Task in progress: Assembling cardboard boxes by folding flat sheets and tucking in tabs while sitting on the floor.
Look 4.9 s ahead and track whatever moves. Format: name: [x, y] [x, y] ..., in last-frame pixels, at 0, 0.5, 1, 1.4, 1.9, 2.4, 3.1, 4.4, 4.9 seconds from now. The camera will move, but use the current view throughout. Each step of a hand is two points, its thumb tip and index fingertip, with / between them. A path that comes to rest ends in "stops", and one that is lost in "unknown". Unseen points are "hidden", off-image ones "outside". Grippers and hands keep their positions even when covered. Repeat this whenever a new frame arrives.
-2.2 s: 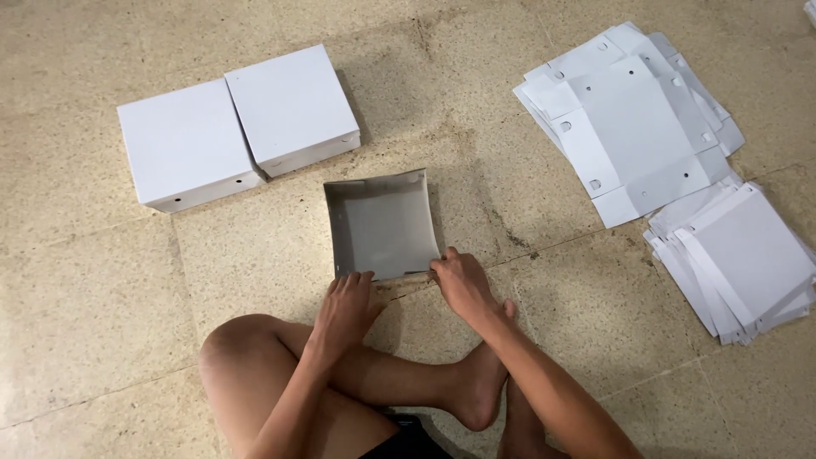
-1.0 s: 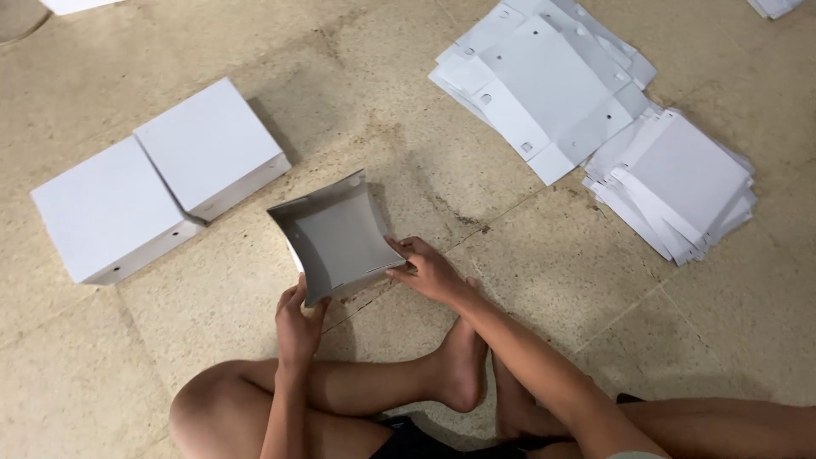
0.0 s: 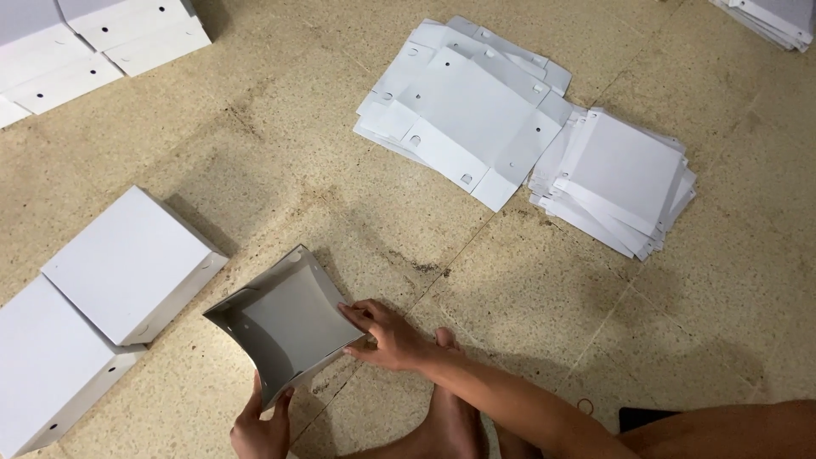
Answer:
open white cardboard box with grey inside: [284, 326] [286, 321] [279, 324] [280, 316] [290, 316] [290, 315] [285, 317] [282, 303] [288, 307]
right hand: [349, 349]/[339, 305] [353, 343]/[342, 303] [349, 339]/[337, 312] [345, 333]/[328, 309] [341, 339]/[327, 307] [335, 347]/[338, 299] [343, 336]/[342, 302] [350, 326]/[345, 305] [350, 333]/[336, 305]

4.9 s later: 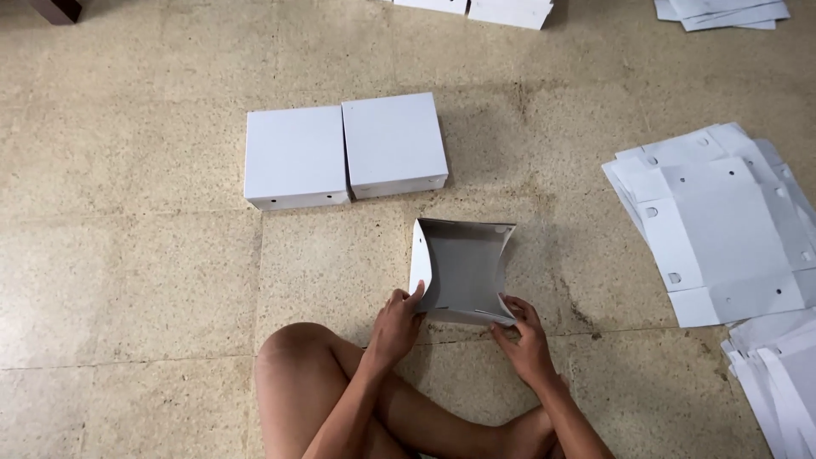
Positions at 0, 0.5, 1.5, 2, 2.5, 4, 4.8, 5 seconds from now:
open white cardboard box with grey inside: [462, 270] [459, 276] [445, 276] [439, 280] [455, 277] [445, 282] [433, 274] [435, 278]
left hand: [417, 317]/[422, 285] [419, 317]/[417, 289] [407, 314]/[395, 305] [398, 314]/[387, 297] [413, 323]/[406, 298] [442, 339]/[397, 293] [400, 326]/[404, 299] [403, 325]/[401, 301]
right hand: [491, 331]/[498, 300] [486, 328]/[498, 311] [500, 341]/[534, 312] [477, 337]/[492, 314] [483, 333]/[492, 312] [486, 339]/[505, 303] [488, 334]/[486, 311] [482, 331]/[483, 328]

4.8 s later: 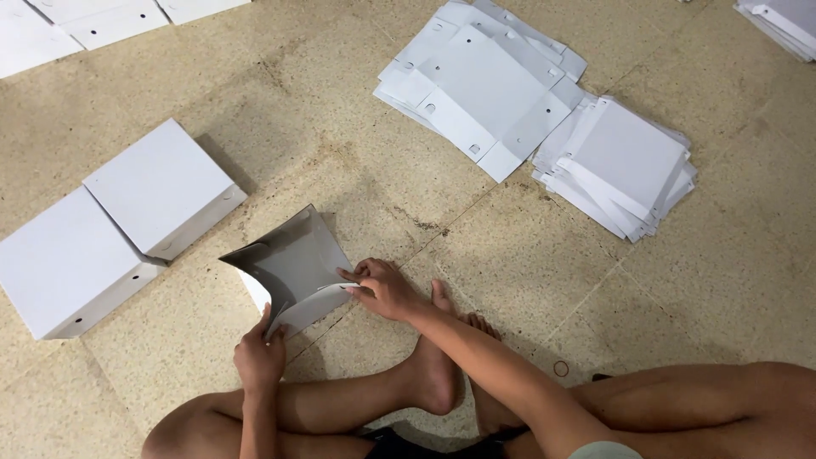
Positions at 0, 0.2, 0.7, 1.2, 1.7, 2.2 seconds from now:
open white cardboard box with grey inside: [288, 270] [293, 272] [287, 272] [296, 279] [299, 278] [187, 311]
left hand: [278, 334]/[269, 309] [282, 331]/[269, 312] [267, 312]/[231, 329] [298, 318]/[255, 318] [297, 339]/[248, 318] [285, 305]/[240, 280]
right hand: [351, 290]/[336, 274] [341, 293]/[346, 288] [360, 294]/[362, 317] [357, 299]/[367, 254] [344, 300]/[348, 279] [268, 318]/[273, 300]

